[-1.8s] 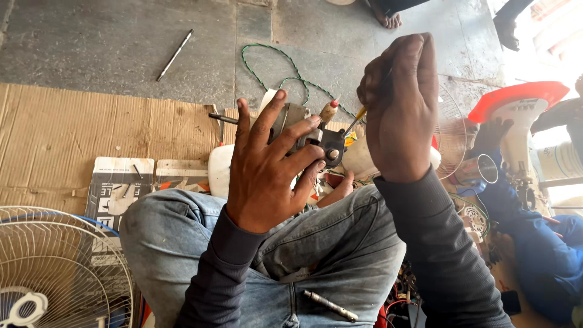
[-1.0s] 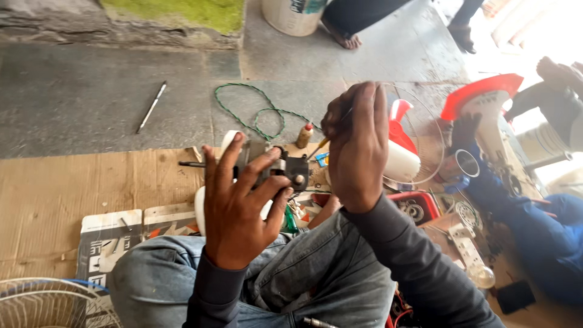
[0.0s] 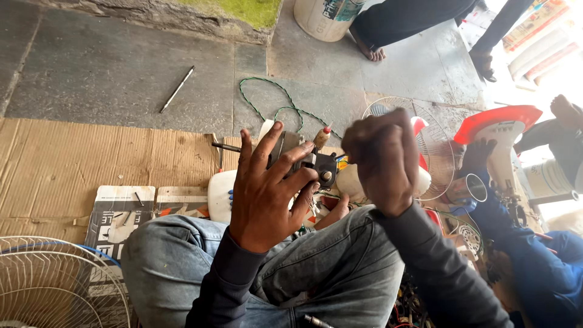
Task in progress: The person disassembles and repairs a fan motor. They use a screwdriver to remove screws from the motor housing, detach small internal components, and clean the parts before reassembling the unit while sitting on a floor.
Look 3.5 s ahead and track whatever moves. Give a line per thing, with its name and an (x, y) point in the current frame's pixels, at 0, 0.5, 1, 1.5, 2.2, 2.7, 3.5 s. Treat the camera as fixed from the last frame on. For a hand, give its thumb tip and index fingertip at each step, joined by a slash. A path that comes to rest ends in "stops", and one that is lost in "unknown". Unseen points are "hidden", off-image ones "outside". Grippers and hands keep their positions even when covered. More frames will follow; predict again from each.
yellow-handled screwdriver: (343, 156) (349, 148) (345, 146) (345, 150) (351, 140) (349, 146) (348, 140)
right hand: (397, 124)/(370, 131) (406, 113)/(386, 124) (390, 96)/(373, 123) (378, 111)/(370, 130) (363, 128)/(352, 109) (357, 131)/(355, 105) (365, 131)/(356, 103)

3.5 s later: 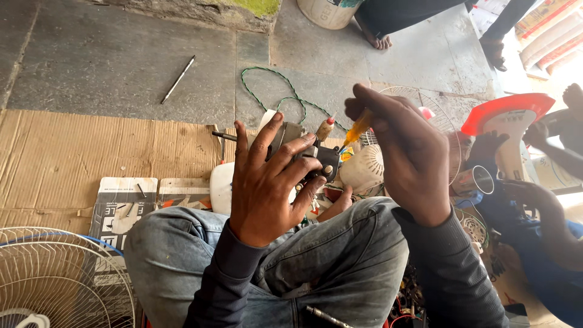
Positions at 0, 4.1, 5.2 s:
yellow-handled screwdriver: (354, 133) (370, 227) (361, 162)
left hand: (323, 179)/(314, 171) (306, 179)/(299, 170) (319, 192)/(304, 180)
right hand: (372, 124)/(363, 95) (371, 237)/(400, 214) (339, 168)/(334, 163)

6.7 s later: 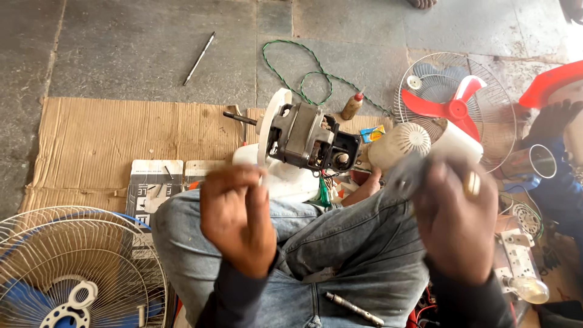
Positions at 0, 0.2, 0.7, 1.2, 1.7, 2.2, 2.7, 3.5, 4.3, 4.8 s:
yellow-handled screwdriver: (472, 184) (405, 259) (364, 268) (350, 272) (337, 278) (347, 254) (393, 226) (424, 186) (407, 177) (403, 198)
black gearbox cover: (405, 178) (340, 247) (314, 258) (198, 160) (185, 137) (181, 144) (175, 143) (169, 151) stops
left hand: (265, 189)/(256, 182) (290, 238)/(294, 229) (317, 270)/(314, 250) (208, 162)/(213, 170) (197, 142)/(191, 138) (188, 148)/(176, 142) (181, 145)/(165, 134) (225, 182)/(211, 183) (291, 203)/(291, 208) (321, 194)/(306, 180)
right hand: (428, 170)/(419, 176) (369, 241)/(369, 232) (332, 267)/(332, 259) (324, 270)/(318, 251) (313, 278)/(308, 262) (325, 253)/(319, 239) (366, 215)/(363, 207) (395, 164)/(398, 159) (369, 160)/(374, 154) (372, 184)/(371, 176)

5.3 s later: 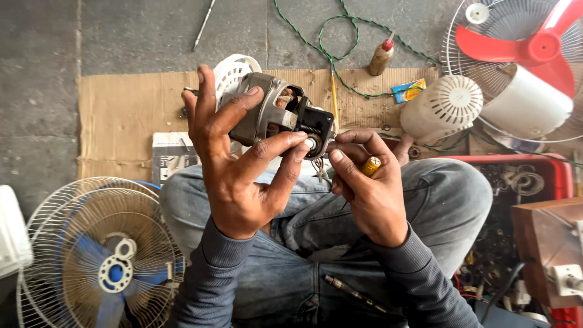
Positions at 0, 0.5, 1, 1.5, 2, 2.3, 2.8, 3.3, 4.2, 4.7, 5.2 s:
yellow-handled screwdriver: (371, 167) (367, 164) (358, 167) (355, 166) (354, 166) (354, 165) (355, 165) (354, 164) (352, 174) stops
table fan motor on white base: (258, 109) (266, 110) (269, 108) (274, 106) (276, 103) (275, 105) (270, 102) (268, 98) (272, 104) (277, 91) (282, 91)
white plastic gear shaft: (310, 144) (310, 144) (310, 144) (310, 144) (310, 144) (310, 144) (311, 144) (312, 144) (328, 131) (329, 135) (328, 139)
left hand: (306, 149)/(300, 142) (300, 148)/(306, 131) (297, 153)/(311, 127) (302, 155)/(324, 123) (305, 153)/(316, 132) (312, 156)/(302, 136) (301, 149)/(294, 147) (305, 144)/(294, 134) (218, 173)/(178, 145) (321, 147)/(323, 124) (317, 156)/(321, 131)
right hand: (337, 154)/(341, 139) (337, 153)/(344, 138) (335, 154)/(333, 139) (334, 157)/(329, 132) (332, 158)/(330, 134) (332, 157)/(330, 135) (331, 157)/(330, 138) (330, 157)/(329, 140) (344, 162)/(347, 135) (347, 164)/(351, 136) (345, 160)/(344, 134)

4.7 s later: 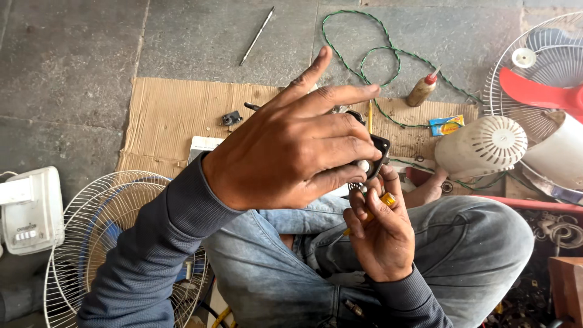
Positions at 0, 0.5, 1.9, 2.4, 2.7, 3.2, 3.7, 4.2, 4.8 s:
yellow-handled screwdriver: (380, 205) (376, 204) (463, 211) (488, 166) (507, 132) (489, 115) (369, 191) (444, 183) (371, 235)
table fan motor on white base: (323, 118) (328, 119) (316, 121) (310, 124) (307, 129) (307, 130) (308, 134) (309, 129) (309, 129)
white plastic gear shaft: (363, 166) (361, 169) (350, 164) (323, 161) (317, 162) (309, 171) (296, 179) (329, 221) (336, 213)
small round greasy gear: (360, 174) (360, 174) (360, 174) hidden hidden hidden hidden (333, 218) (291, 255)
left hand: (361, 178)/(367, 157) (356, 186)/(363, 164) (339, 179)/(336, 148) (297, 167)/(288, 144) (282, 165)/(282, 146) (265, 164)/(272, 147) (255, 170)/(268, 157) (286, 208)/(299, 199) (285, 204)/(302, 193)
right hand: (377, 196)/(383, 169) (374, 191)/(376, 166) (411, 197)/(411, 184) (395, 186)/(364, 170) (390, 183)/(352, 166) (389, 179)/(353, 169) (371, 195)/(353, 173) (374, 241)/(352, 216) (323, 278)/(293, 250)

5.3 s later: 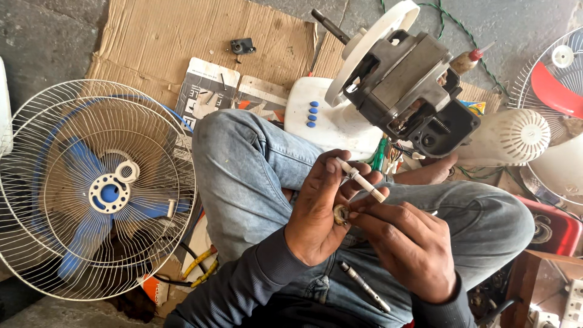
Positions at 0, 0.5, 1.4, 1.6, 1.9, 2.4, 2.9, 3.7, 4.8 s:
yellow-handled screwdriver: (432, 214) (405, 240) (397, 242) (396, 226) (400, 227) (402, 229) (385, 246) (424, 198) (417, 206)
white plastic gear shaft: (360, 179) (361, 180) (358, 180) (361, 186) (363, 188) (364, 187) (367, 179) (381, 221) (375, 217)
small round greasy gear: (342, 215) (346, 215) (340, 213) (341, 213) (343, 214) (346, 215) (348, 216) (349, 240) (344, 234)
left hand: (331, 165)/(347, 156) (331, 163)/(347, 154) (338, 174)/(346, 163) (352, 187)/(358, 173) (356, 192)/(362, 177) (355, 187)/(361, 174) (342, 176)/(350, 163) (364, 202)/(382, 197) (355, 192)/(375, 202)
right hand: (365, 229)/(358, 215) (362, 232)/(352, 222) (373, 210)/(382, 208) (373, 196)/(385, 191) (375, 198)/(387, 191) (372, 198)/(387, 185) (349, 233)/(370, 206) (393, 201)/(385, 181) (388, 204)/(385, 178)

